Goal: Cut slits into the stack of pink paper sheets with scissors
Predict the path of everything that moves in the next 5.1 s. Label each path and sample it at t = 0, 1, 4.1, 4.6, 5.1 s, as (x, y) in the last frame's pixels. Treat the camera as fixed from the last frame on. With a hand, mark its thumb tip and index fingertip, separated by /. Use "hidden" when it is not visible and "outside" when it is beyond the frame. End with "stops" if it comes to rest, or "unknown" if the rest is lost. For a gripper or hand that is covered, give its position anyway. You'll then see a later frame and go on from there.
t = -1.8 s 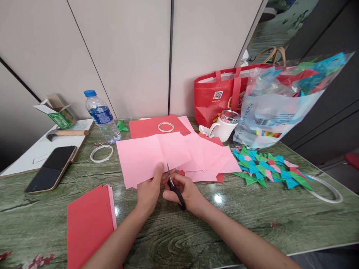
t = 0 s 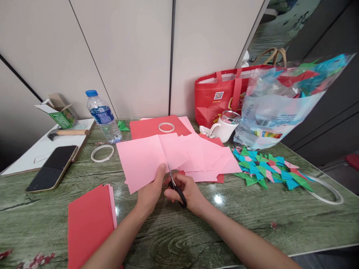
left hand: (162, 165)/(159, 163) (156, 163)/(152, 161) unknown
right hand: (163, 197)/(166, 187) (164, 189)/(167, 184) (166, 188)/(170, 182) stops

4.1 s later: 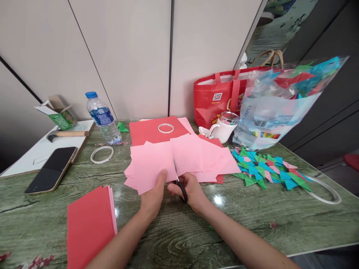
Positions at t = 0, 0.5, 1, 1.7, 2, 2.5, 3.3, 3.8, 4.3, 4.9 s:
black-handled scissors: (179, 184) (179, 183) (179, 183) (173, 193) (203, 162) (187, 172) (187, 170) (174, 189) (176, 186) (176, 186)
creased pink paper sheet: hidden (156, 164) (149, 161) (140, 158) (153, 152) (165, 165) hidden hidden hidden hidden
creased pink paper sheet: hidden hidden hidden hidden hidden hidden (156, 152) (150, 156) (153, 158) (153, 158)
right hand: (166, 188)/(170, 183) (166, 188)/(171, 184) (166, 186)/(172, 186) (166, 206)/(162, 195) (191, 163)/(192, 155) (180, 174)/(182, 181) (178, 171)/(176, 170) (166, 198)/(162, 187) (168, 196)/(163, 183) (168, 201)/(162, 180)

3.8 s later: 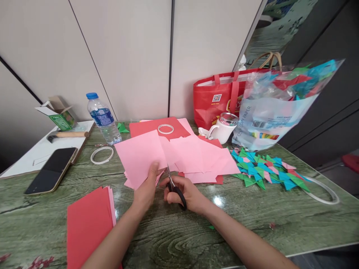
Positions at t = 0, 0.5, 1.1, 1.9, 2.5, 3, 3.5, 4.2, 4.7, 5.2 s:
creased pink paper sheet: (150, 157) (153, 158) (153, 159) (153, 161) (154, 161) (153, 161) (153, 161) (152, 161) (156, 161) (158, 162)
left hand: (156, 162)/(162, 165) (158, 165)/(154, 160) (158, 164)/(154, 162) (159, 165)/(154, 163) (160, 166)/(154, 163) (159, 166)/(153, 162) (160, 166)/(153, 161) (159, 166)/(154, 164) (156, 166)/(149, 162) (159, 167)/(152, 162)

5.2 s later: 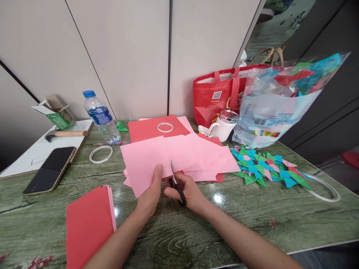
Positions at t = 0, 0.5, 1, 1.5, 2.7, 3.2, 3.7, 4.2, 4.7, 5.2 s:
black-handled scissors: (176, 185) (176, 185) (176, 185) (176, 184) (182, 175) (187, 169) (186, 172) (201, 167) (190, 169) (190, 169)
creased pink paper sheet: (157, 161) (157, 161) (157, 161) (157, 161) hidden (149, 156) (169, 153) (193, 153) hidden hidden
right hand: (164, 196)/(167, 186) (164, 193)/(167, 188) (164, 191)/(165, 186) (164, 188)/(166, 187) (172, 175)/(175, 179) (180, 166)/(177, 164) (175, 172)/(181, 170) (194, 160)/(195, 162) (181, 165)/(183, 165) (184, 163)/(181, 164)

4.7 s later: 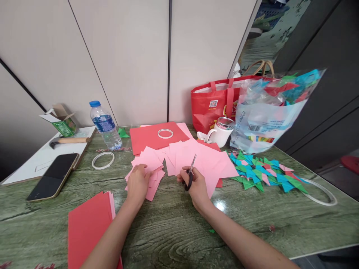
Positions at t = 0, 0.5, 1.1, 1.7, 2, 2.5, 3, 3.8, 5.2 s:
black-handled scissors: (190, 174) (190, 174) (194, 173) (194, 176) (193, 175) (171, 192) (175, 192) stops
creased pink paper sheet: (150, 162) (150, 164) (163, 166) (170, 162) (169, 161) (144, 156) (153, 163) stops
left hand: (149, 171)/(148, 167) (142, 164)/(141, 160) (163, 169)/(154, 157) (164, 173)/(166, 164) (167, 171)/(169, 166) (153, 162)/(151, 159) (160, 169)/(159, 172) stops
right hand: (182, 171)/(183, 170) (184, 168)/(181, 170) (186, 170)/(186, 171) (187, 179)/(188, 173) (184, 175)/(189, 166) (163, 207)/(163, 195) (164, 203)/(165, 191) (164, 207)/(165, 191) (164, 201)/(167, 192)

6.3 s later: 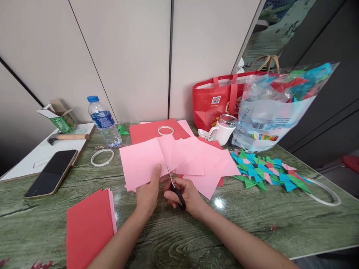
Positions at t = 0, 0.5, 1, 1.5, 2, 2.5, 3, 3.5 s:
creased pink paper sheet: (154, 160) (157, 163) stops
left hand: (157, 166)/(159, 167) (161, 170)/(155, 166) (160, 169)/(157, 167) (161, 169)/(158, 169) (162, 170)/(160, 170) stops
right hand: (164, 196)/(167, 193) (163, 198)/(167, 186) (164, 197)/(167, 188) (164, 195)/(167, 189) (165, 194)/(168, 188) stops

